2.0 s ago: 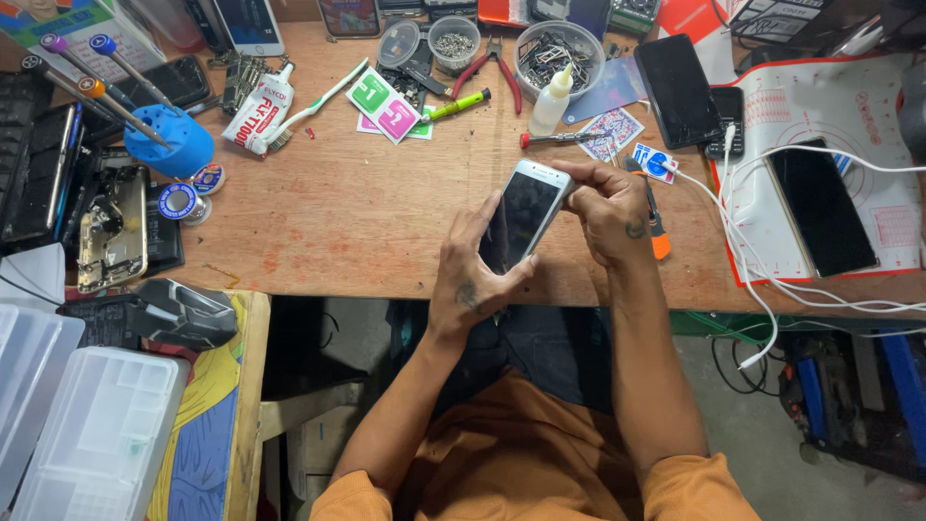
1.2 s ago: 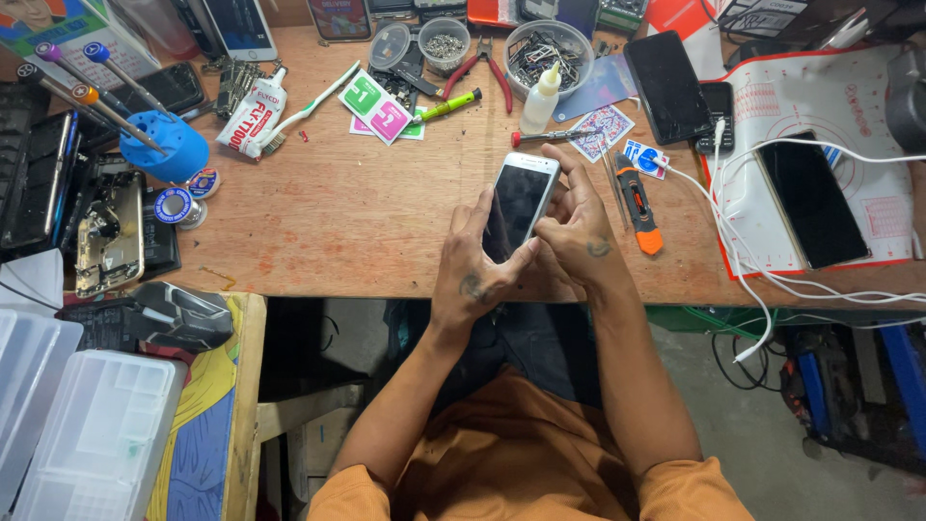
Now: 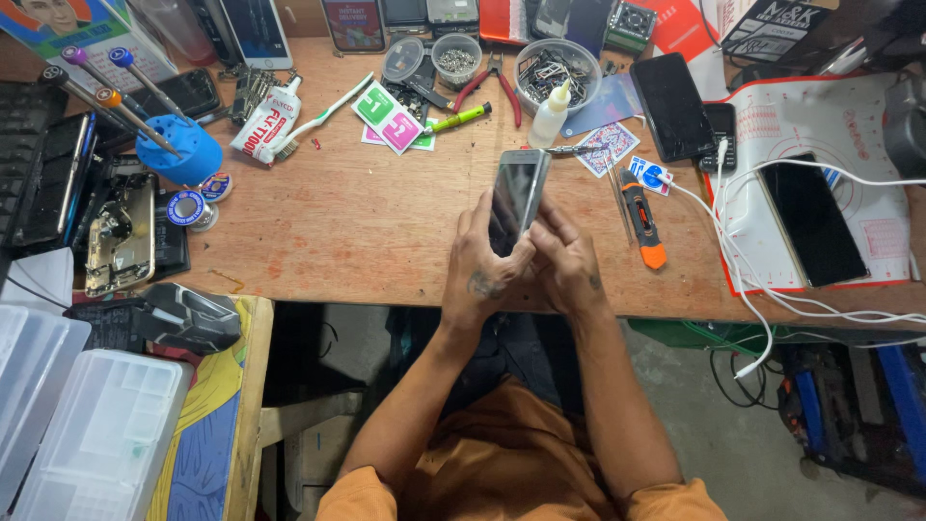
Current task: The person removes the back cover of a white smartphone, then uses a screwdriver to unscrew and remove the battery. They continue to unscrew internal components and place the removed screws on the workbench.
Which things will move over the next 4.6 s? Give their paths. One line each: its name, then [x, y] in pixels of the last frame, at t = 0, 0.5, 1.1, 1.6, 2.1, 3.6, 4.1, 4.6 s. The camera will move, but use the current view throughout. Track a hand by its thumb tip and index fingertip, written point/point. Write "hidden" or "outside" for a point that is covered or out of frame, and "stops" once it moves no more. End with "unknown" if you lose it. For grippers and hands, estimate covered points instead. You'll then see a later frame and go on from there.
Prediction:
white smartphone: [518, 203] [511, 194] [497, 193] [464, 221] [476, 228] [457, 223] [463, 226] [483, 239]
white phone back cover: hidden [530, 184] [525, 202] [539, 217] [538, 220] [543, 210] [515, 202] [483, 184]
red-capped screwdriver: [567, 151] [567, 151] [567, 151] [567, 151] [567, 151] [571, 156] [537, 191] [524, 183]
left hand: [529, 239]/[486, 188] [531, 219]/[488, 185] [503, 208]/[498, 179] [460, 224]/[478, 206] [471, 225]/[479, 216] [479, 251]/[429, 198] [482, 257]/[434, 199] [489, 278]/[458, 215]
right hand: [538, 232]/[531, 193] [530, 257]/[531, 203] [541, 235]/[555, 185] [561, 240]/[566, 199] [548, 233]/[561, 204] [583, 172]/[588, 160] [514, 231]/[542, 190] [522, 202]/[527, 181]

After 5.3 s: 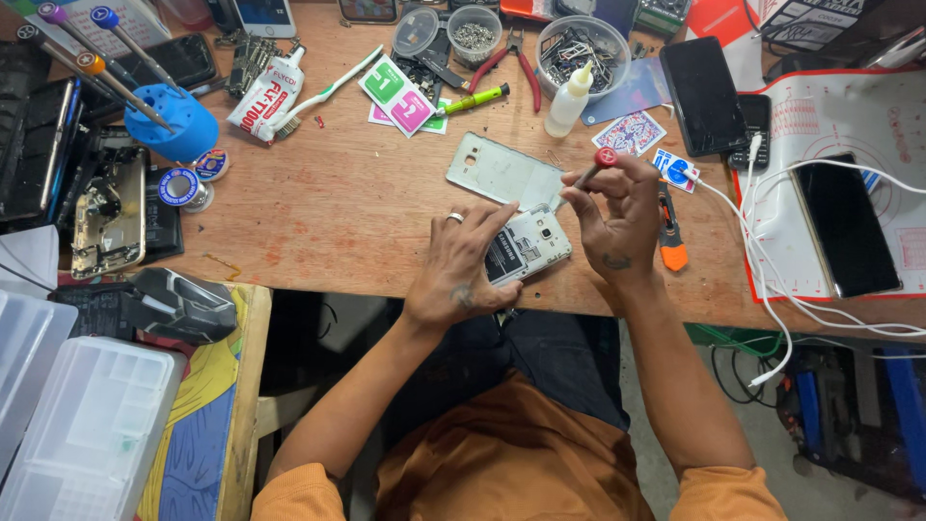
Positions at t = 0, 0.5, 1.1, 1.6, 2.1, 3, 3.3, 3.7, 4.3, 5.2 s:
red-capped screwdriver: [589, 174] [602, 174] [543, 176] [572, 161] [578, 190] [569, 193] [569, 193] [566, 193] [563, 195] [581, 187]
black Samsung battery: [501, 256] [501, 263] [499, 264] [501, 260] [501, 255] [499, 253] [500, 254] [499, 253] [501, 254] [518, 249]
left hand: [513, 291]/[511, 204] [511, 295]/[521, 226] [516, 297]/[516, 236] [529, 293]/[520, 225] [535, 284]/[520, 217] [536, 283]/[521, 205] [539, 283]/[521, 208] [542, 285]/[520, 212] [539, 285]/[524, 210] [618, 429]/[637, 436]
right hand: [563, 190]/[603, 153] [580, 184]/[630, 137] [547, 180]/[543, 159] [564, 162]/[574, 147] [573, 186]/[590, 155] [564, 189]/[580, 162] [563, 191]/[581, 162] [560, 191]/[579, 164] [559, 196]/[568, 160] [560, 199]/[572, 168]

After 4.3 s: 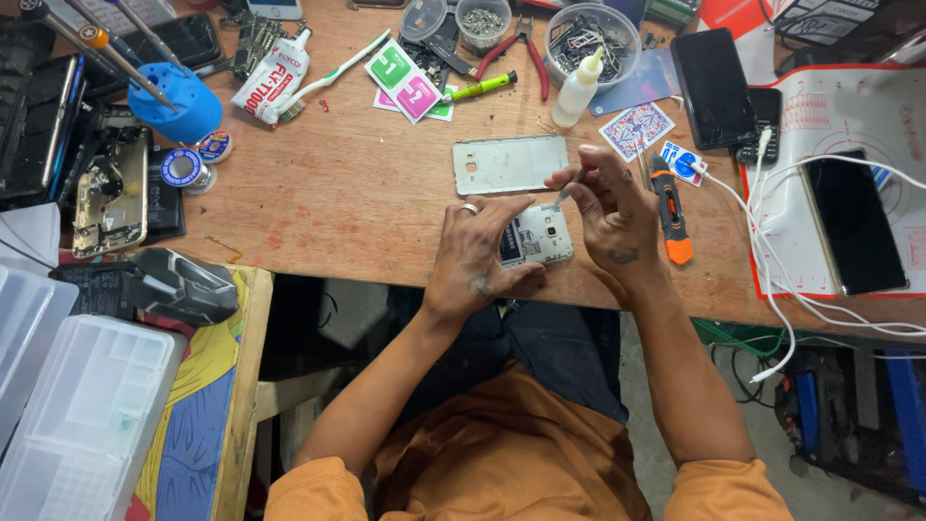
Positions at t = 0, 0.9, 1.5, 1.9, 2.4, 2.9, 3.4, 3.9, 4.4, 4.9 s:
red-capped screwdriver: [573, 184] [587, 179] [589, 183] [584, 182] [590, 173] [586, 182] [584, 178] [589, 173] [586, 178] [590, 182]
left hand: [545, 275]/[531, 199] [624, 419]/[642, 427] [556, 220]/[552, 190] [557, 217]/[550, 192] [552, 211]/[551, 194] [549, 211]/[550, 193] [541, 178]/[542, 176] [547, 205]/[550, 192] [558, 210]/[557, 201] [558, 205]/[551, 202]
right hand: [567, 186]/[578, 149] [569, 189]/[583, 157] [574, 184]/[596, 149] [572, 187]/[593, 152] [594, 177]/[602, 141] [573, 179]/[596, 141] [579, 182]/[596, 142] [574, 187]/[601, 147] [582, 181]/[602, 140] [592, 177]/[617, 145]

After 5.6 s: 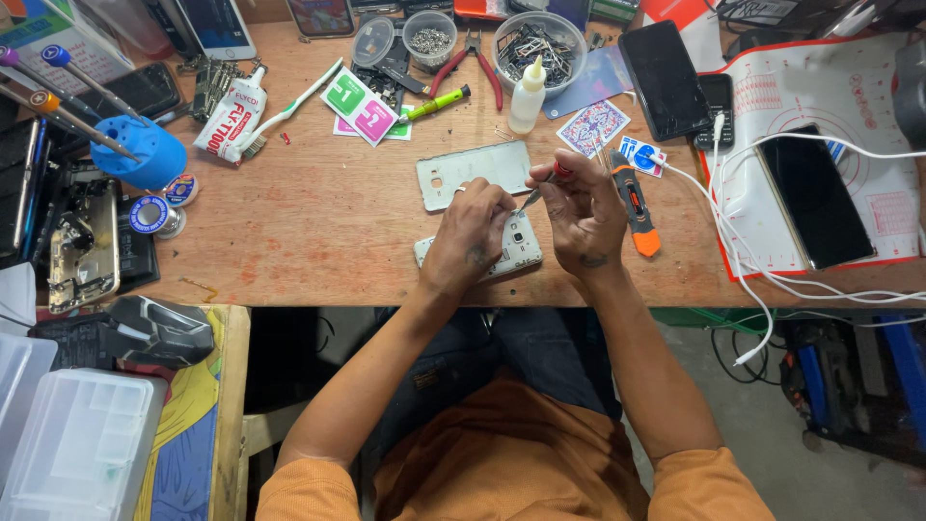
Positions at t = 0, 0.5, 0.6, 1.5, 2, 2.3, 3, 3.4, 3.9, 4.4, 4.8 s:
red-capped screwdriver: [540, 190] [534, 193] [530, 193] [540, 185] [552, 182] [549, 185] [554, 185] [529, 189] [490, 194] stops
black Samsung battery: [474, 250] [474, 250] [474, 250] [474, 250] [474, 250] [474, 250] [474, 250] [474, 250] [453, 254] stops
left hand: [507, 214]/[510, 207] [504, 216]/[509, 208] [505, 213]/[510, 207] [512, 216]/[510, 214] [507, 227]/[510, 210] [513, 207]/[509, 203] [430, 24]/[430, 26] [496, 215]/[485, 190] [502, 283]/[462, 210] stops
right hand: [542, 189]/[560, 156] [536, 191]/[551, 157] [527, 200]/[541, 165] [549, 181]/[564, 149] [556, 182]/[570, 149] [555, 184]/[570, 150] [558, 186]/[573, 153] [535, 189]/[552, 152] [488, 202]/[494, 166] [485, 192]/[493, 155] [485, 192]/[495, 155]

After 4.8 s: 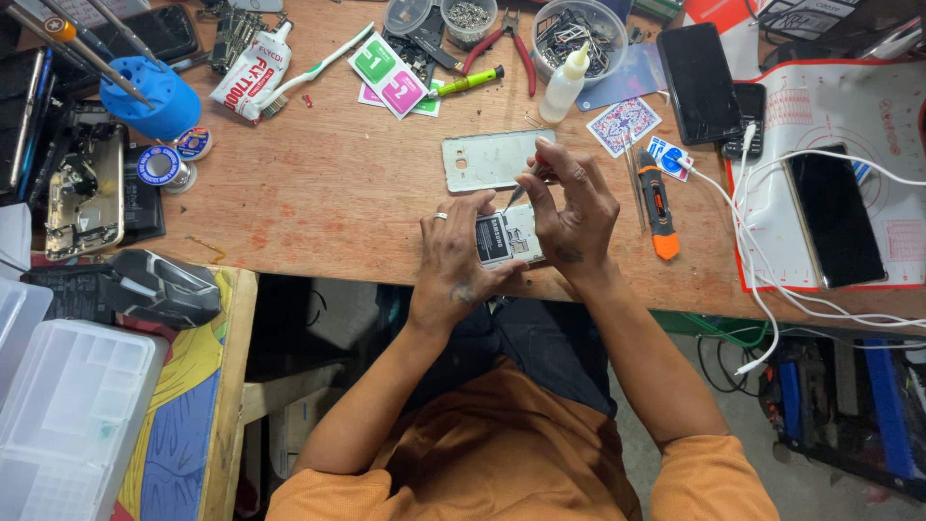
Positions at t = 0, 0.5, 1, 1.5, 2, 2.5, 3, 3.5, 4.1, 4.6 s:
red-capped screwdriver: [522, 185] [520, 183] [521, 182] [465, 266] [463, 266] [472, 244] [443, 243] [465, 237] [567, 168] [600, 192]
black Samsung battery: [491, 237] [490, 238] [477, 240] [450, 234] [454, 234] [457, 234] hidden hidden [515, 200] [569, 183]
left hand: [531, 273]/[491, 198] [533, 274]/[493, 199] [486, 284]/[444, 203] [477, 270]/[450, 211] [461, 271]/[450, 209] [469, 281]/[445, 211] [478, 270]/[443, 218] [477, 280]/[459, 225] [480, 280]/[456, 224] [473, 273]/[453, 222]
right hand: [522, 177]/[539, 140] [511, 190]/[524, 164] [505, 201]/[543, 145] [464, 282]/[461, 260] [460, 279]/[458, 259] [468, 261]/[477, 235] [463, 269]/[455, 225] [476, 260]/[477, 232] [533, 183]/[535, 156] [599, 190]/[593, 186]

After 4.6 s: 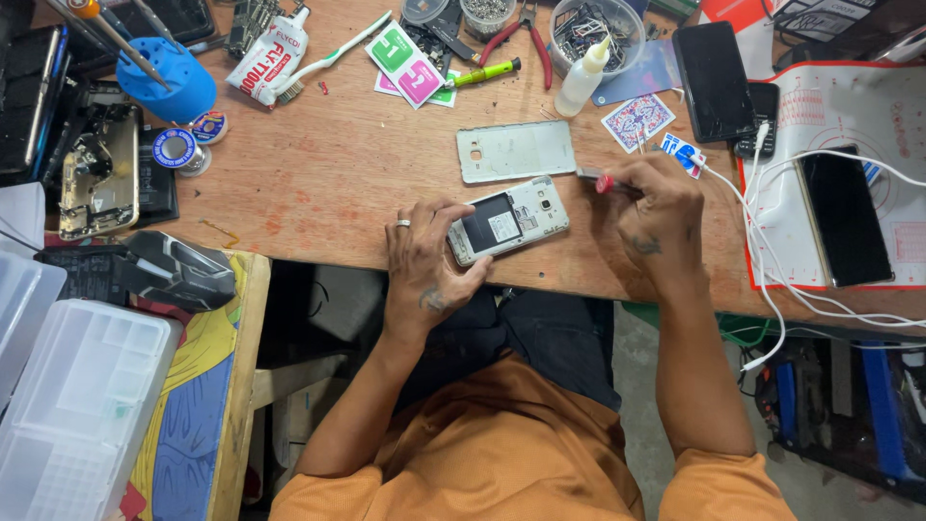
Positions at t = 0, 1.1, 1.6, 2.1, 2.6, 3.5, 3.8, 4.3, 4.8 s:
red-capped screwdriver: [615, 185] [577, 167] [551, 173] stops
black Samsung battery: [590, 174] [639, 178] stops
left hand: [486, 264]/[467, 212] [545, 259]/[514, 183] [554, 259]/[511, 183] [545, 260]/[512, 186] [549, 259]/[513, 186] [549, 259]/[512, 189] [547, 258]/[512, 188] [546, 259]/[515, 188] [539, 253]/[518, 188]
right hand: [613, 183]/[608, 180] [562, 172]/[596, 120] [538, 175]/[555, 131] [531, 176]/[554, 137] [530, 175]/[545, 131] [537, 180]/[550, 147] [540, 181]/[557, 143] [549, 173]/[564, 137] [540, 183]/[558, 144]

